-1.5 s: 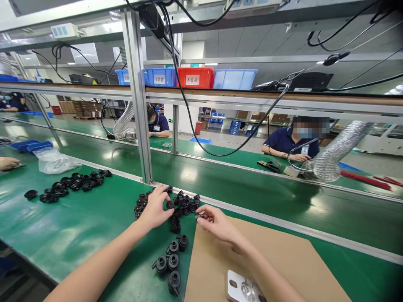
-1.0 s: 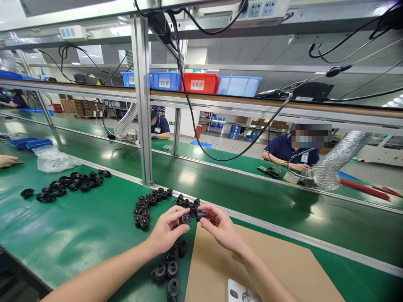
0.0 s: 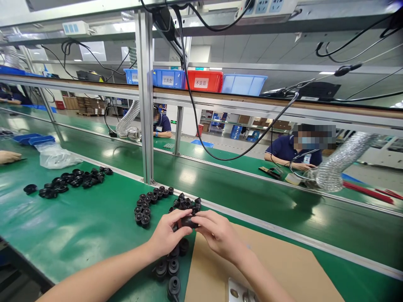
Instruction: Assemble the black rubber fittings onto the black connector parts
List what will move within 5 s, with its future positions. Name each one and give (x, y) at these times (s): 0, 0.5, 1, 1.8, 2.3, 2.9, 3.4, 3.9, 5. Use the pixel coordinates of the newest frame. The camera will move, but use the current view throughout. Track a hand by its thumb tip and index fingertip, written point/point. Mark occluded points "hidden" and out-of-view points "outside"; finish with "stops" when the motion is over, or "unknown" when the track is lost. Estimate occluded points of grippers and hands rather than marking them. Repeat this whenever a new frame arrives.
black cylindrical connector: (187, 221) (188, 228) (187, 222) (190, 215) (182, 256) stops
black rubber fitting: (195, 223) (196, 230) (197, 222) (200, 216) hidden hidden hidden hidden hidden
black cylindrical connector: hidden hidden hidden hidden hidden (170, 193) (170, 193) (175, 193) (189, 220)
black rubber fitting: hidden hidden hidden hidden hidden (199, 203) (212, 227) (212, 232) (198, 220)
left hand: (190, 229)/(194, 212) (192, 234)/(196, 223) (190, 228)/(189, 207) (185, 219)/(190, 207) (162, 200)/(167, 187) (164, 198)/(172, 190) (165, 198)/(174, 187) (176, 196)/(177, 193) (190, 227)/(193, 212)
right hand: (200, 228)/(190, 222) (199, 226)/(201, 237) (196, 225)/(193, 219) (198, 221)/(196, 212) (181, 261)/(179, 251) (207, 209)/(196, 200) (212, 232)/(207, 219) (210, 240)/(212, 234) (198, 229)/(195, 216)

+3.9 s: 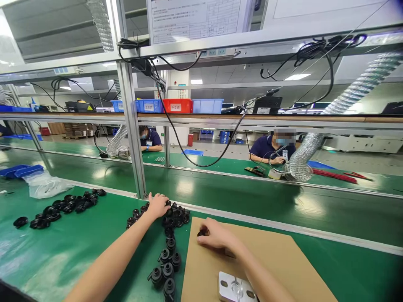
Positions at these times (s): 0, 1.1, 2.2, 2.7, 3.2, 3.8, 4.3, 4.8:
black cylindrical connector: (167, 204) (179, 224) (177, 226) (178, 228) (177, 226) (179, 229) (178, 224) (179, 222)
black rubber fitting: (203, 233) (187, 223) (184, 225) (185, 227) (185, 224) (186, 229) (186, 223) (187, 221)
left hand: (169, 206)/(169, 204) (180, 230)/(182, 216) (182, 232)/(181, 221) (181, 234)/(182, 223) (181, 232)/(182, 222) (181, 234)/(182, 223) (179, 229)/(176, 210) (178, 229)/(179, 213)
right hand: (201, 241)/(203, 235) (187, 230)/(184, 219) (188, 229)/(181, 222) (187, 233)/(182, 223) (188, 230)/(180, 220) (189, 222)/(189, 230) (185, 228)/(182, 221) (185, 224)/(184, 219)

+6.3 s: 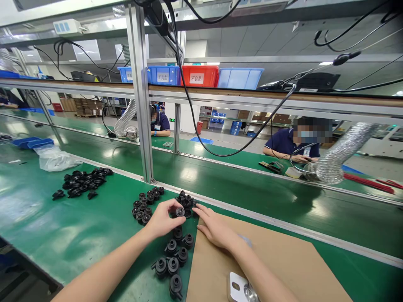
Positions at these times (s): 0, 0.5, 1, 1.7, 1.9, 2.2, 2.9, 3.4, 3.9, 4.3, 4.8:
black cylindrical connector: (179, 212) (189, 219) (188, 216) (184, 212) (184, 214) stops
black rubber fitting: (197, 218) (197, 220) (197, 216) (197, 209) (198, 206) (195, 212) (193, 217) (192, 219) (194, 217) stops
left hand: (184, 217)/(182, 212) (195, 226)/(194, 214) (194, 223)/(192, 211) (188, 216)/(189, 204) (189, 219)/(190, 206) (188, 220)/(190, 207) (188, 221)/(191, 208) stops
right hand: (200, 226)/(193, 211) (198, 224)/(197, 223) (194, 228)/(187, 220) (198, 210)/(194, 202) (202, 209)/(197, 200) (196, 217)/(192, 206) (198, 220)/(189, 214) (198, 221)/(188, 215) (200, 213)/(195, 216) (197, 213)/(193, 213) (193, 218)/(192, 205)

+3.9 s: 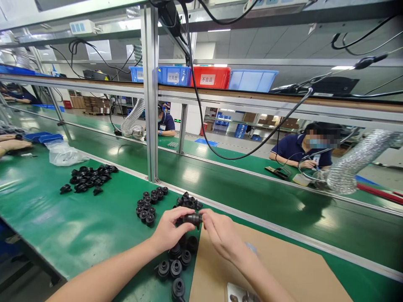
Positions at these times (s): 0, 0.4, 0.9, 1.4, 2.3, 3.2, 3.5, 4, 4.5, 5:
black cylindrical connector: (191, 219) (190, 218) (191, 218) (191, 220) (192, 241) (180, 236) hidden hidden hidden hidden
black cylindrical connector: hidden hidden hidden hidden hidden (170, 198) (190, 216) (189, 213) (190, 215) (190, 217)
black rubber fitting: hidden hidden hidden hidden hidden (216, 203) (211, 205) (201, 209) (199, 214) (199, 218)
left hand: (193, 226)/(196, 213) (194, 225)/(196, 213) (194, 225)/(196, 213) (193, 225)/(195, 212) (170, 198)/(173, 193) (172, 203)/(173, 198) (195, 225)/(197, 211) (193, 221)/(193, 208) (191, 220)/(194, 207) (193, 224)/(194, 211)
right hand: (205, 216)/(200, 218) (202, 216)/(198, 216) (199, 221)/(198, 207) (206, 226)/(196, 216) (194, 246)/(192, 243) (218, 193)/(211, 203) unknown

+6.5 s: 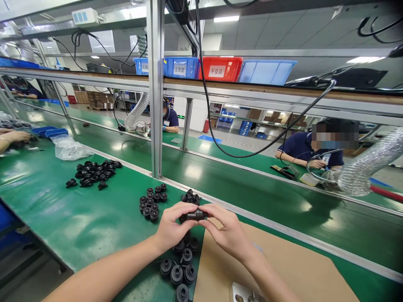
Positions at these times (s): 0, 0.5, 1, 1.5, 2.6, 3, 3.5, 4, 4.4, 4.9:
black cylindrical connector: (192, 216) (193, 215) (193, 215) (195, 216) (205, 216) (197, 235) stops
black cylindrical connector: hidden hidden hidden hidden hidden hidden (172, 196) (190, 206) stops
black rubber fitting: hidden hidden hidden hidden hidden hidden hidden (206, 221) (201, 206) (198, 207)
left hand: (197, 219)/(199, 210) (197, 219)/(198, 210) (196, 220)/(197, 209) (197, 222)/(199, 210) (187, 205)/(192, 192) (164, 204)/(169, 195) (174, 200)/(174, 195) (194, 212)/(193, 201) stops
right hand: (203, 220)/(198, 210) (202, 220)/(199, 209) (206, 224)/(198, 208) (203, 223)/(201, 211) (203, 218)/(205, 217) (201, 218)/(195, 203) (196, 223)/(194, 219) (207, 225)/(204, 222) (202, 209)/(199, 202) (201, 214)/(196, 205)

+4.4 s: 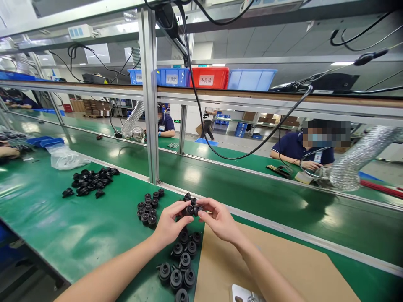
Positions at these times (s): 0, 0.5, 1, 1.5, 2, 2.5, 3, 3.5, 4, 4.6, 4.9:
black cylindrical connector: (189, 211) (187, 212) (188, 214) (188, 218) (188, 219) (189, 216) (191, 207) (198, 232) (197, 234) stops
black rubber fitting: (197, 209) (195, 210) (197, 213) (197, 217) (197, 217) (198, 217) (200, 207) hidden hidden hidden hidden
black cylindrical connector: hidden hidden hidden hidden hidden hidden hidden hidden (162, 197) (165, 197) (183, 206)
left hand: (192, 218)/(192, 203) (191, 217)/(192, 205) (192, 220)/(195, 207) (193, 222)/(196, 211) (194, 223)/(196, 212) (192, 221)/(194, 206) (189, 215)/(191, 196) (162, 192)/(165, 186) (165, 202)/(166, 194) (167, 201)/(167, 196) (186, 211)/(186, 204)
right hand: (199, 212)/(196, 204) (197, 217)/(193, 208) (198, 219)/(193, 210) (198, 221)/(192, 214) (197, 219)/(196, 221) (200, 220)/(194, 213) (198, 212)/(197, 207) (197, 232)/(198, 233) (182, 228)/(188, 227) (215, 222)/(206, 220) (213, 230)/(203, 224)

